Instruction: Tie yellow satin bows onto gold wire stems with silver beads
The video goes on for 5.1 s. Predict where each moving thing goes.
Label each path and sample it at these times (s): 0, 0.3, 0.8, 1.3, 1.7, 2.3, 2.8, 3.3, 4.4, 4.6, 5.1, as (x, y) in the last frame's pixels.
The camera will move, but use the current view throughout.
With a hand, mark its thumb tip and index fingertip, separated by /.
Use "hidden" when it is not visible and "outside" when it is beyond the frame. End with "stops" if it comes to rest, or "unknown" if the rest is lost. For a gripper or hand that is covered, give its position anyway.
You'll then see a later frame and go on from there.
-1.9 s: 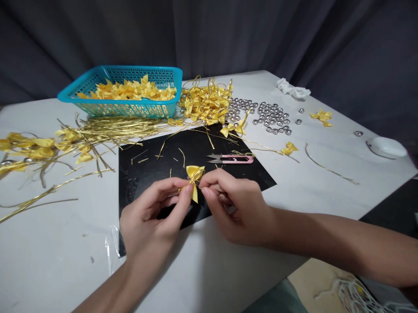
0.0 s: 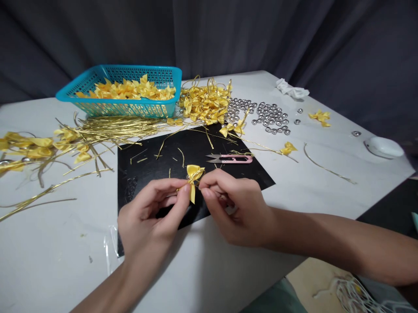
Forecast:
yellow satin bow with silver bead: (193, 178) (194, 179) (195, 183) (198, 187) (196, 184) (195, 182) (196, 182) (195, 182) (200, 189) (199, 188) (196, 188)
thin gold wire: (198, 180) (198, 181) (197, 185) (200, 189) (198, 189) (199, 185) (198, 185) (198, 186) (206, 188) (205, 187) (202, 187)
left hand: (188, 187)/(186, 187) (188, 188)/(187, 188) (188, 192)/(188, 191) (190, 205)/(193, 200) (188, 199)/(186, 190) (187, 193)/(188, 189) (188, 194)/(187, 189) (187, 193)/(187, 189) (203, 203)/(198, 224) (193, 204)/(194, 227) (191, 204)/(198, 210)
right hand: (205, 195)/(205, 200) (204, 191)/(203, 196) (203, 194)/(201, 199) (205, 201)/(201, 203) (205, 199)/(202, 204) (206, 198)/(203, 202) (205, 193)/(204, 198) (203, 195)/(203, 201) (204, 210)/(204, 209) (206, 209)/(205, 209) (202, 206)/(202, 206)

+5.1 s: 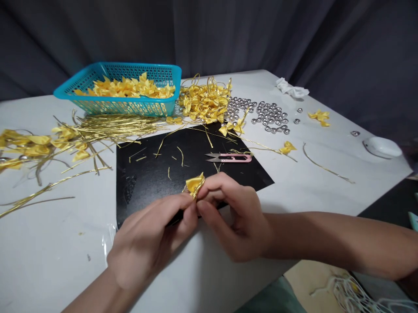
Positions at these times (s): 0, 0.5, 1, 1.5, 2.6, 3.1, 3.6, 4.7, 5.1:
yellow satin bow with silver bead: (194, 186) (194, 184) (195, 184) (196, 187) (198, 187) (205, 185) (201, 182) (197, 179) (197, 177)
thin gold wire: (200, 185) (199, 184) (194, 179) (193, 177) (192, 181) (211, 177) (225, 172) (222, 177) (215, 165)
left hand: (190, 203)/(196, 208) (188, 203)/(194, 201) (185, 205)/(191, 198) (185, 206)/(190, 202) (194, 200)/(201, 196) (197, 201)/(207, 199) (196, 198)/(206, 193) (199, 189)/(195, 180) (199, 182)/(194, 178)
right hand: (200, 205)/(200, 204) (203, 198)/(199, 208) (205, 205)/(203, 210) (202, 200)/(200, 207) (200, 180)/(202, 189) (215, 155)/(220, 159) (248, 123)/(251, 133) (230, 129)/(231, 131) (260, 118)/(249, 113)

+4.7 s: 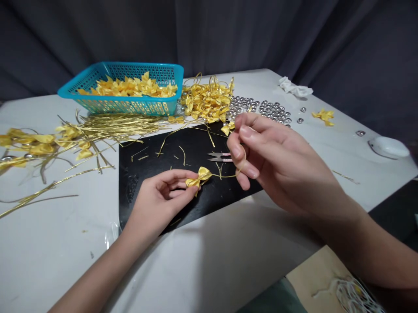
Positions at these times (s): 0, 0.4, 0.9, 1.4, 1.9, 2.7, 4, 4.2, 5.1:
yellow satin bow with silver bead: (199, 178) (200, 176) (201, 177) (196, 172) (197, 173) (187, 172) (208, 194) (201, 185) (199, 185)
thin gold wire: (225, 177) (218, 163) (217, 177) (200, 179) (199, 181) (194, 177) (203, 181) (204, 173) (211, 198)
left hand: (202, 189)/(198, 180) (201, 181)/(196, 177) (203, 183)/(197, 186) (199, 181)/(195, 184) (198, 177)/(195, 184) (185, 174)/(183, 182) (209, 196)/(205, 205) (201, 187)/(198, 196) (199, 183)/(197, 191)
right hand: (234, 128)/(235, 129) (265, 116)/(254, 110) (233, 146)/(230, 151) (196, 180)/(201, 182) (198, 184)/(199, 188) (192, 181)/(195, 180) (203, 170)/(204, 176) (205, 163)/(207, 170) (198, 178)/(200, 187)

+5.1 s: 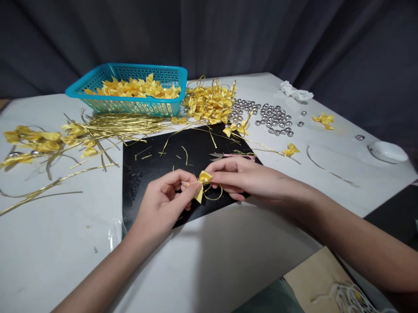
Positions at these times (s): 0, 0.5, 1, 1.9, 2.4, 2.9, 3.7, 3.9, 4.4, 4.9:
yellow satin bow with silver bead: (202, 183) (192, 173) (193, 174) (199, 179) (195, 176) (199, 177) (194, 179) (192, 178) (209, 196) (206, 193)
thin gold wire: (213, 197) (199, 185) (198, 180) (195, 181) (206, 176) (208, 173) (208, 185) (204, 181) (205, 182) (206, 177)
left hand: (201, 182)/(200, 189) (190, 173)/(188, 181) (191, 173)/(190, 180) (197, 181)/(196, 188) (195, 177)/(194, 187) (200, 179)/(198, 187) (189, 178)/(190, 186) (190, 177)/(189, 187) (208, 195)/(203, 206) (206, 192)/(202, 202)
right hand: (201, 177)/(202, 185) (198, 187)/(202, 188) (196, 185)/(199, 189) (192, 188)/(191, 186) (197, 187)/(209, 187) (198, 180)/(211, 185) (202, 179)/(208, 183) (206, 174)/(212, 175) (203, 172)/(206, 177) (204, 166)/(208, 171)

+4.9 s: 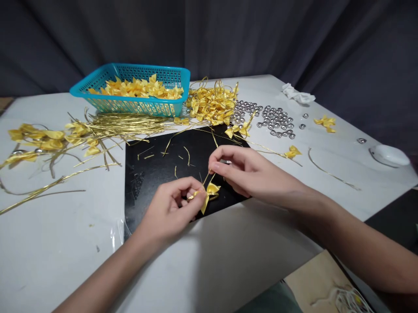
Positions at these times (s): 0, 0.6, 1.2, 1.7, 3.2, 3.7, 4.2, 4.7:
yellow satin bow with silver bead: (208, 194) (197, 181) (199, 183) (196, 181) (191, 179) (206, 192) (211, 200) (198, 184)
left hand: (209, 193)/(204, 203) (197, 179)/(195, 188) (199, 181)/(197, 190) (196, 179)/(194, 188) (191, 177)/(191, 188) (205, 191)/(201, 202) (212, 200)/(205, 211) (197, 182)/(195, 193)
right hand: (206, 167)/(211, 172) (207, 184)/(207, 190) (212, 185)/(209, 192) (207, 191)/(199, 192) (202, 184)/(202, 180) (209, 169)/(209, 175) (203, 174)/(207, 176) (208, 169)/(207, 172)

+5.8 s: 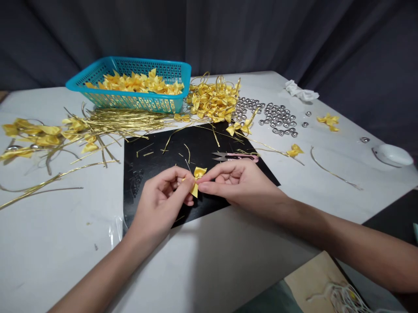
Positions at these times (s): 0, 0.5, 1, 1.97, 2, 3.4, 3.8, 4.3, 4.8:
yellow satin bow with silver bead: (197, 180) (197, 180) (190, 174) (203, 185) (203, 185) (207, 193) stops
thin gold wire: (199, 181) (198, 182) (196, 180) (211, 185) (211, 186) (212, 178) (216, 175) (219, 173) (221, 171)
left hand: (197, 176)/(196, 186) (197, 179)/(195, 187) (188, 171)/(187, 181) (200, 185)/(198, 195) (200, 186)/(198, 195) (201, 198)/(200, 208) stops
right hand: (196, 189)/(195, 187) (195, 196)/(198, 191) (197, 182)/(199, 186) (203, 171)/(205, 178) (202, 172)/(206, 178) (220, 136)/(225, 144) (229, 131)/(230, 137) (236, 124)/(241, 134) (237, 125)/(246, 130)

